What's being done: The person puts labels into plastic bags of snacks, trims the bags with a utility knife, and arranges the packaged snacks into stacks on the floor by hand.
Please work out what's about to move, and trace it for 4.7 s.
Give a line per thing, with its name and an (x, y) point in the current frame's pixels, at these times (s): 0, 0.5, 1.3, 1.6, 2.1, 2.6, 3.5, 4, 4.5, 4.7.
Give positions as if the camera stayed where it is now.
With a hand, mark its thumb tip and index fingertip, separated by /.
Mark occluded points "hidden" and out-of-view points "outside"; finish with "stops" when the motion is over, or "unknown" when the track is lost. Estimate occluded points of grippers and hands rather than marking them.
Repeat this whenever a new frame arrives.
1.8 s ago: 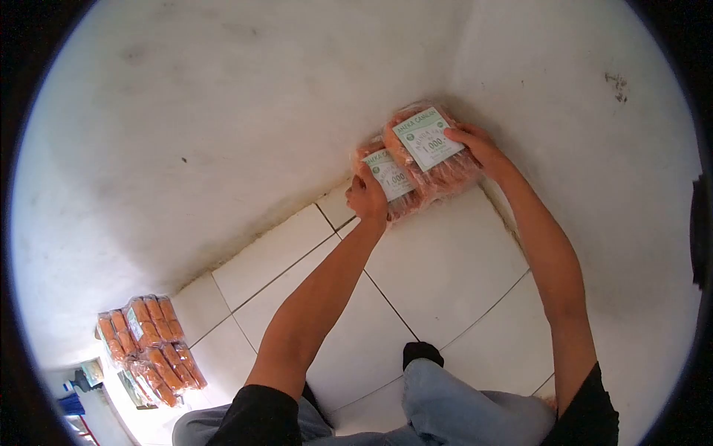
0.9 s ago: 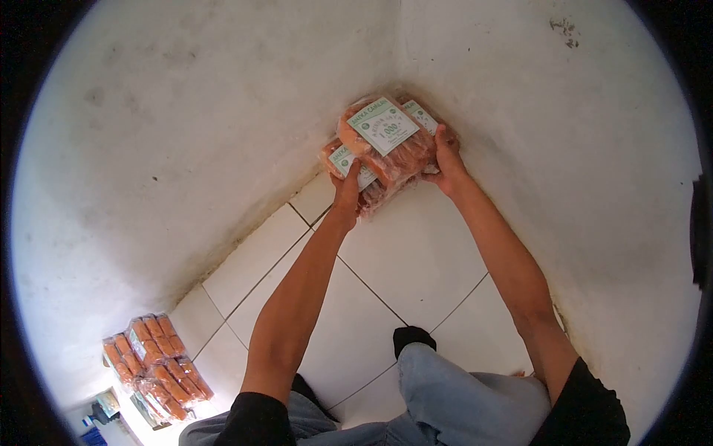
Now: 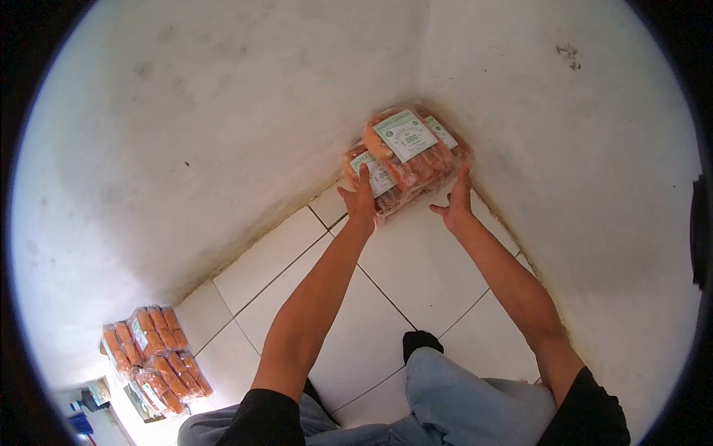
labeled bag of orange snacks: (159, 391) (159, 391) (159, 391) (159, 392) (159, 392) (199, 365) (306, 246) (312, 225) (312, 225) (307, 229)
left hand: (363, 163)/(340, 187) (359, 188)/(347, 193) (158, 425)/(161, 425) (160, 414)/(166, 401) (162, 416)/(162, 403) (186, 370)/(200, 350) (270, 261)/(260, 262) (272, 268)/(249, 261) (267, 290)/(235, 269) (219, 333)/(198, 307)
right hand: (466, 159)/(469, 175) (466, 170)/(449, 177) (201, 371)/(216, 361) (154, 390)/(165, 364) (157, 390)/(161, 357) (186, 357)/(188, 332) (306, 237)/(324, 219) (324, 227)/(343, 199) (338, 239)/(343, 200) (321, 237)/(332, 204)

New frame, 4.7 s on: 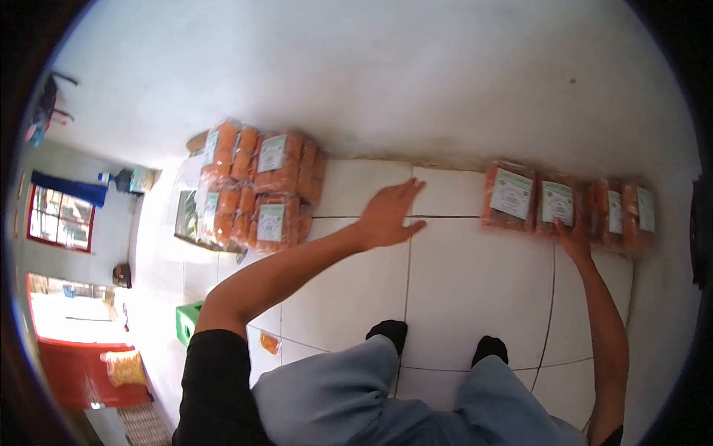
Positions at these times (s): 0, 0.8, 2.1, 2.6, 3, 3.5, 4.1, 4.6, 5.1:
labeled bag of orange snacks: (558, 206) (539, 200) (539, 200) hidden hidden hidden hidden hidden hidden
labeled bag of orange snacks: (278, 161) (283, 158) (375, 166) (544, 181) (561, 201) (557, 199) (564, 196) stops
labeled bag of orange snacks: hidden hidden hidden (500, 175) (519, 190) (517, 192) stops
labeled bag of orange snacks: (275, 223) (275, 223) (275, 223) (275, 223) (275, 223) (275, 223) (275, 223) (287, 229) (440, 184)
left hand: (423, 223)/(420, 181) (269, 162)/(256, 164) (334, 144)/(340, 160) (496, 148)/(487, 147) (501, 169)/(483, 164) (503, 171)/(489, 175) (356, 216)/(339, 183) (298, 240)/(279, 198) (458, 187)/(430, 142)
right hand: (554, 220)/(571, 202) (323, 183)/(342, 182) (376, 167)/(373, 167) (560, 187)/(549, 184) (577, 205)/(580, 199) (584, 208)/(578, 218) (583, 218)/(584, 218) (579, 212)/(583, 212) (527, 219)/(525, 201)

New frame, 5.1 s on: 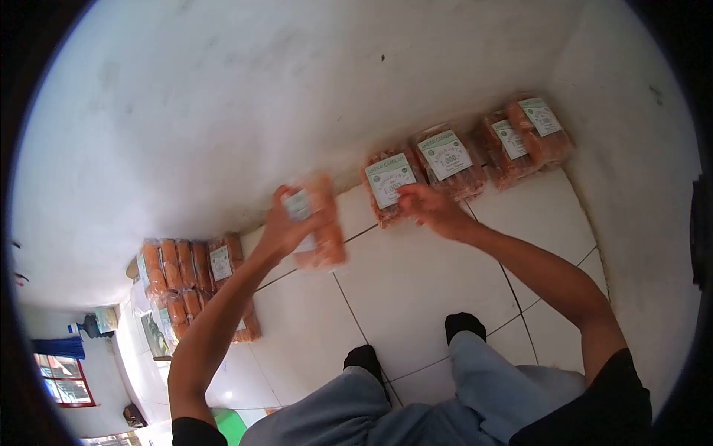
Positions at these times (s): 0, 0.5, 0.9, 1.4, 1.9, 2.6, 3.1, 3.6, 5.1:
labeled bag of orange snacks: (448, 161) (448, 161) (459, 152) (461, 151) (468, 148) (475, 147) hidden hidden hidden
labeled bag of orange snacks: (311, 222) (422, 161) (434, 158) stops
labeled bag of orange snacks: (245, 323) (245, 323) (245, 323) (245, 323) (245, 323) (245, 323) (245, 323) (232, 313) (320, 297)
labeled bag of orange snacks: (225, 260) (225, 260) (225, 260) (225, 260) (225, 260) (225, 260) (225, 260) (225, 260) (267, 260)
left hand: (325, 216)/(292, 189) (394, 166)/(354, 167) (396, 170)/(367, 182) (389, 175)/(366, 191) (405, 174)/(389, 176) (412, 178)/(398, 181) (325, 257)/(304, 230) (236, 317)/(224, 316) (262, 261)/(248, 256)
right hand: (404, 205)/(401, 189) (442, 165)/(452, 154) (477, 149)/(476, 164) (491, 149)/(491, 165) (488, 154)/(482, 164) (496, 168)/(487, 172) (487, 224)/(484, 227) (334, 278)/(334, 269) (331, 310)/(341, 283)

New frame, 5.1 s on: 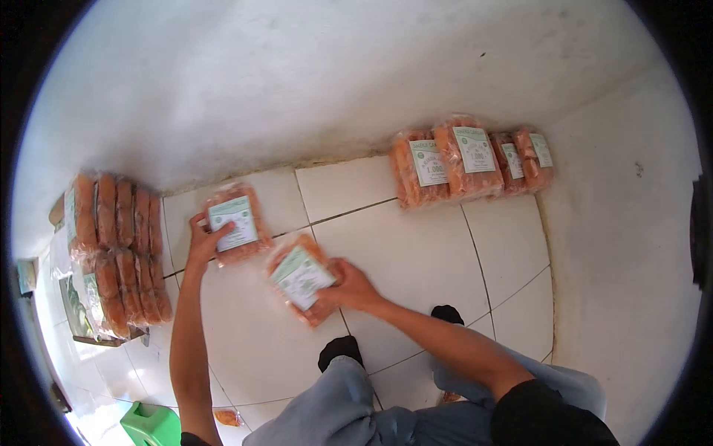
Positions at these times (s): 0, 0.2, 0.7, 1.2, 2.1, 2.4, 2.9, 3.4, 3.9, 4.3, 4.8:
labeled bag of orange snacks: (303, 278) (352, 236) (351, 178) (340, 182) (328, 181) (324, 181) (324, 181) (324, 181) hidden hidden hidden
labeled bag of orange snacks: (236, 223) (272, 209) (295, 192) (275, 188) (275, 188) (275, 188) (275, 188) (275, 188) (275, 188) hidden hidden
labeled bag of orange snacks: (81, 212) (81, 212) (81, 212) (81, 212) (88, 210) (89, 213) (98, 209) (146, 188) (321, 170) (300, 171) (316, 149)
labeled bag of orange snacks: (102, 295) (102, 295) (102, 295) (102, 295) (102, 295) (102, 295) (102, 295) (102, 295) (105, 298) (103, 295) (246, 247)
left hand: (232, 223)/(207, 214) (269, 211)/(238, 199) (294, 194)/(259, 183) (173, 223)/(150, 213) (75, 219)/(85, 221) (74, 215)/(88, 215) (75, 189)/(93, 200) (76, 220)/(85, 214) (92, 295)/(101, 311) (96, 298)/(103, 311) (221, 261)/(246, 262)
right hand: (318, 294)/(326, 263) (362, 251)/(379, 223) (366, 186)/(381, 176) (353, 212)/(359, 184) (91, 217)/(121, 205) (88, 201)/(111, 208) (103, 185)/(109, 201) (157, 177)/(145, 188) (342, 167)/(328, 162) (314, 159)/(317, 152) (330, 149)/(328, 146)

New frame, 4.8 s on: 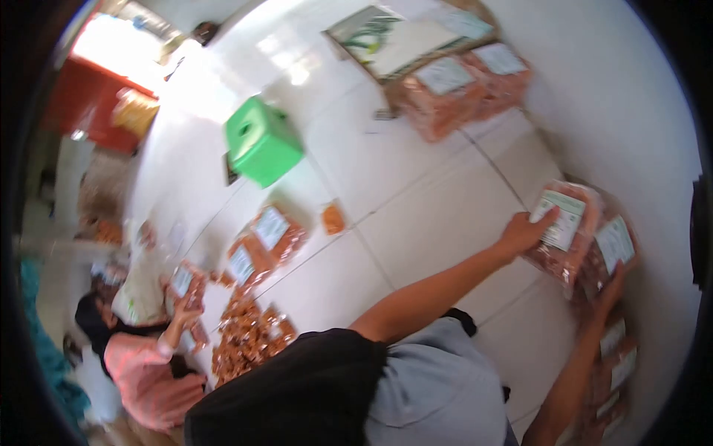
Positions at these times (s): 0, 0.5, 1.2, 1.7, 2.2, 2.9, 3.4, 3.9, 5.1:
labeled bag of orange snacks: (610, 250) (603, 290) (619, 292) (606, 296) (609, 309) stops
labeled bag of orange snacks: (563, 227) (610, 223) (609, 258) (611, 271) stops
labeled bag of orange snacks: (443, 85) (443, 85) (443, 85) (443, 85) (443, 85) (443, 85) (443, 85) (443, 85) (445, 102)
left hand: (555, 211)/(538, 225) (618, 207)/(595, 212) (613, 243)/(593, 213) (610, 237)/(584, 207) (610, 250)/(588, 217) (609, 246)/(587, 213) (598, 224)/(586, 202) (420, 96)/(407, 90) (402, 77)/(424, 97)
right hand: (618, 264)/(612, 258) (617, 302)/(616, 303) (612, 278)/(612, 285) (610, 306)/(603, 313) (592, 338)/(587, 329) (577, 348)/(571, 349) (565, 350)/(562, 356) (498, 230)/(504, 229) (481, 110)/(485, 125)

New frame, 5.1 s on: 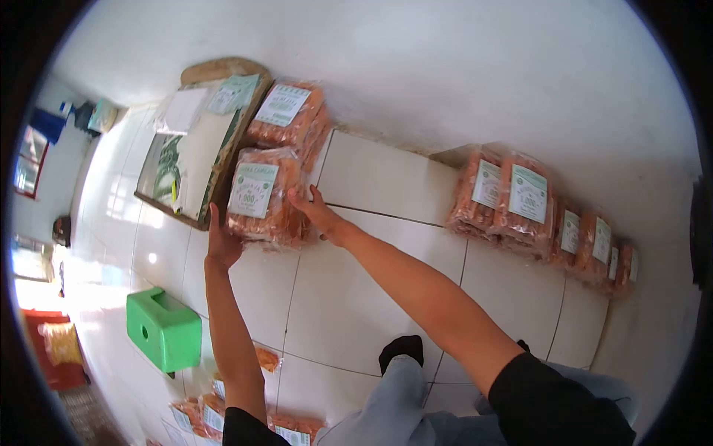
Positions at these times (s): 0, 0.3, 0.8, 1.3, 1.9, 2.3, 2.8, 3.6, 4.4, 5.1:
labeled bag of orange snacks: (261, 194) (283, 212) (494, 309) (589, 331) (618, 330) (618, 331) (605, 333) (615, 343) (602, 322) (616, 329)
labeled bag of orange snacks: hidden hidden hidden hidden hidden hidden (612, 332) (612, 332) (606, 325) (601, 319)
left hand: (211, 205)/(243, 201) (256, 235)/(282, 229) (476, 331)/(460, 300) (581, 344)/(554, 316) (596, 338)/(587, 313) (605, 334)/(588, 307) (596, 334)/(581, 318) (590, 334)/(576, 324) (589, 337)/(579, 323) (600, 337)/(589, 313)
right hand: (289, 191)/(310, 182) (308, 220)/(324, 205) (529, 319)/(506, 298) (597, 349)/(584, 349) (619, 346)/(615, 340) (622, 347)/(614, 340) (609, 347)/(601, 341) (617, 357)/(617, 361) (602, 342)/(598, 345) (612, 339)/(606, 344)

